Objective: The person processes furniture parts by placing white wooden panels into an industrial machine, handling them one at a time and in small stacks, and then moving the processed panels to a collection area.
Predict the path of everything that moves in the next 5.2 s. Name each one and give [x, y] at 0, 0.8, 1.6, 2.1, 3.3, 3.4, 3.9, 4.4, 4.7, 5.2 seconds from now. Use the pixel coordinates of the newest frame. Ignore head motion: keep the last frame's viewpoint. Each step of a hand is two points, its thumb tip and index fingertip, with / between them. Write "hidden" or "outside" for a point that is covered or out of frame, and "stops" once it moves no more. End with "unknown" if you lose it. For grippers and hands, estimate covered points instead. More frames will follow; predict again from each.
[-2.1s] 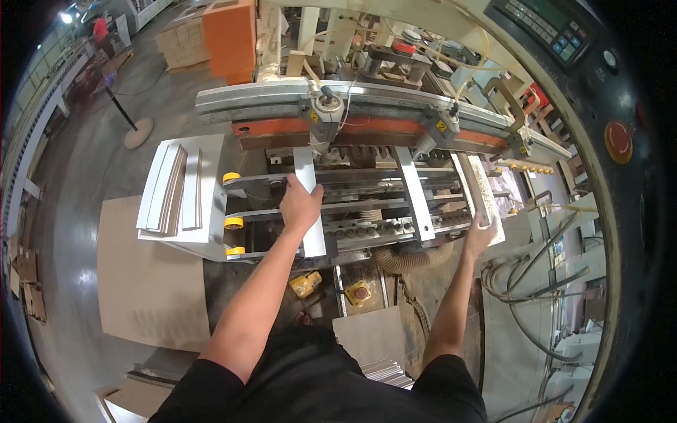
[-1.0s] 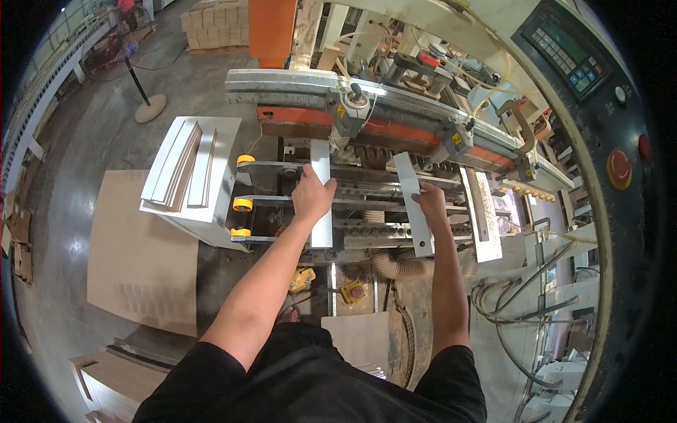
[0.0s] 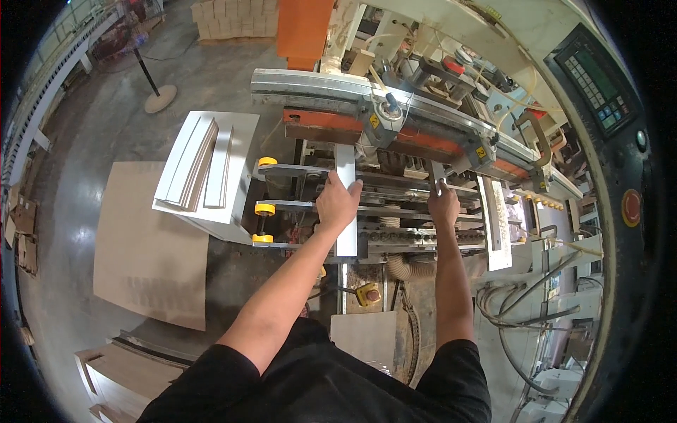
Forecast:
narrow white wooden panel: [346, 200] [334, 208] [348, 200] stops
left hand: [356, 186]/[338, 181] [342, 194]/[336, 176] [356, 190]/[341, 182] [354, 183]/[344, 177] [357, 186]/[341, 178] [358, 187]/[341, 179] [356, 189]/[342, 181] [359, 184]/[340, 174] stops

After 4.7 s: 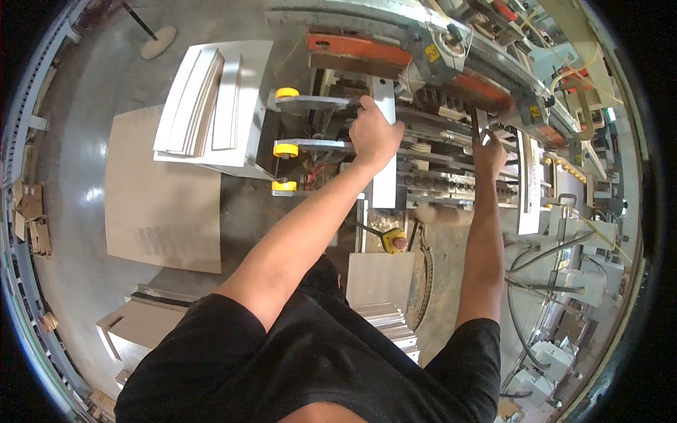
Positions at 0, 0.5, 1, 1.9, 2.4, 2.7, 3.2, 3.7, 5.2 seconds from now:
left hand: [397, 124]/[372, 110] [400, 120]/[370, 111] [392, 122]/[375, 116] [391, 121]/[377, 117] [396, 125]/[380, 121] [386, 117]/[369, 112] stops

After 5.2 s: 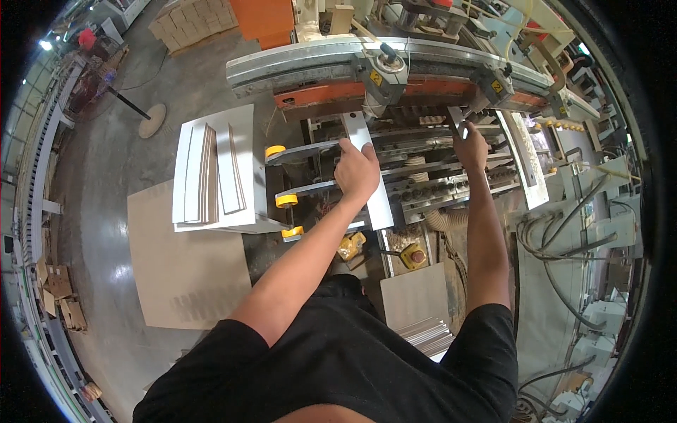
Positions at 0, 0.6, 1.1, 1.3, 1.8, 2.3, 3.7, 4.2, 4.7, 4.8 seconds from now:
narrow white wooden panel: [369, 170] [369, 169] [370, 169] [360, 169] [360, 169] [360, 169] [313, 195] [325, 208] stops
narrow white wooden panel: [468, 151] [468, 151] [455, 178] [439, 188] [406, 201] [389, 218] [343, 193] [347, 210] [350, 206] [340, 205]
left hand: [367, 145]/[350, 148] [368, 146]/[350, 149] [362, 155]/[344, 149] [414, 194]/[403, 172] [404, 214]/[407, 204] [389, 227]/[398, 218] [316, 178]/[326, 175] [331, 192]/[341, 190] [316, 176]/[341, 184] [321, 179]/[343, 186]
right hand: [457, 135]/[464, 127] [456, 134]/[463, 127] [457, 163]/[460, 152] [450, 165]/[439, 158] [416, 173]/[430, 160] [417, 219]/[417, 173] [352, 208]/[349, 190] [339, 239]/[357, 208] [343, 232]/[359, 199] [331, 233]/[351, 198]

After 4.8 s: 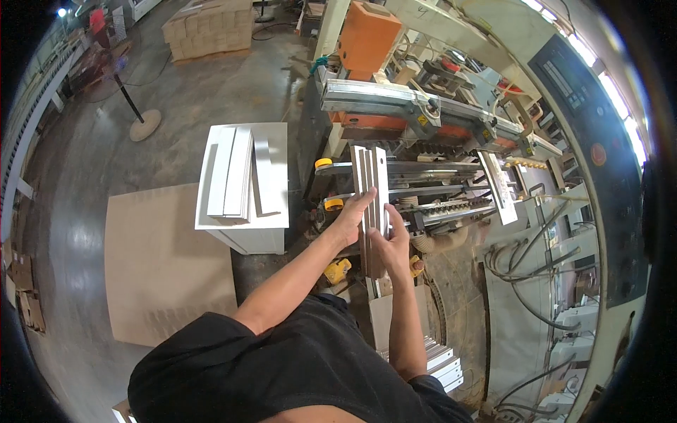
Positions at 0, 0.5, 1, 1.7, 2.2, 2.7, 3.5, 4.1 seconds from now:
narrow white wooden panel: [365, 211] [366, 217] [372, 225] [382, 274] [420, 327] [428, 367] stops
narrow white wooden panel: [380, 210] [376, 216] [382, 227] [392, 277] [421, 329] [429, 368] stops
left hand: [371, 188]/[381, 197] [373, 190]/[378, 198] [379, 195]/[383, 205] [401, 246]/[400, 246] [406, 284]/[403, 287] [261, 310]/[256, 312] [287, 322]/[283, 323] [287, 327]/[283, 331]
right hand: [374, 231]/[389, 206] [367, 239]/[388, 205] [375, 228]/[381, 209] [369, 305]/[401, 270] [403, 336]/[430, 327] [417, 364]/[434, 364] [406, 358]/[416, 351] [401, 351]/[410, 347]

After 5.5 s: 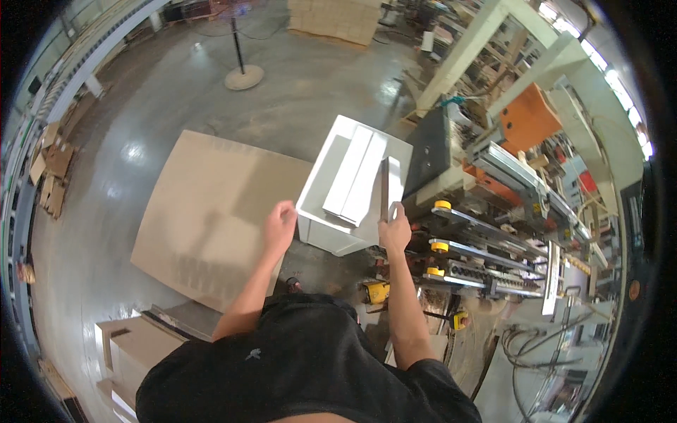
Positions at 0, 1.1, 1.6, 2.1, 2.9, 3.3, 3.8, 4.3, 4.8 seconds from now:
narrow white wooden panel: [394, 188] [443, 221] [468, 255] [468, 251] [474, 251] [480, 246] stops
narrow white wooden panel: [391, 192] [486, 252] [508, 268] [510, 260] [521, 255] stops
left hand: [296, 210]/[292, 206] [431, 247]/[431, 227] [467, 267]/[459, 247] [464, 251]/[462, 240] [471, 247]/[469, 237] [478, 239]/[476, 221] [481, 232]/[478, 209] [482, 235]/[474, 229] [481, 237]/[473, 231]
right hand: [385, 223]/[398, 204] [476, 283]/[488, 270] [500, 284]/[509, 275] [507, 259]/[513, 248] [519, 250]/[524, 239] [519, 251]/[526, 238] [520, 241]/[526, 235] stops

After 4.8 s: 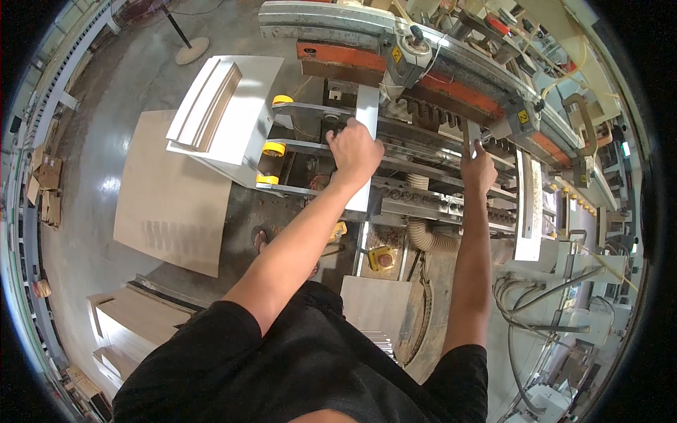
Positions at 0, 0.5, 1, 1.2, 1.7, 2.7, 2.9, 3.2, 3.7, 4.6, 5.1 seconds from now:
narrow white wooden panel: [363, 148] [364, 151] [362, 148] [363, 148] [361, 149] [368, 150] [375, 151] [375, 154] [382, 158] [401, 152] [383, 157]
narrow white wooden panel: [474, 168] [475, 172] [475, 172] [476, 175] [475, 170] [477, 171] [483, 170] [482, 174] [485, 177] [489, 178] [491, 179]
left hand: [372, 141]/[357, 134] [374, 135]/[361, 130] [374, 131]/[361, 125] [376, 128]/[360, 126] [374, 131]/[359, 126] [386, 130]/[361, 122] [388, 131]/[361, 123] [388, 134]/[366, 129] [393, 137]/[373, 131] [399, 134]/[382, 126] [393, 134]/[372, 129]
right hand: [467, 152]/[476, 143] [467, 152]/[477, 141] [466, 151]/[477, 140] [467, 153]/[478, 139] [467, 153]/[477, 141] [470, 151]/[481, 140] [473, 152]/[486, 141] [473, 153]/[486, 148] [475, 158]/[492, 156] [491, 160]/[506, 155] [477, 157]/[494, 154]

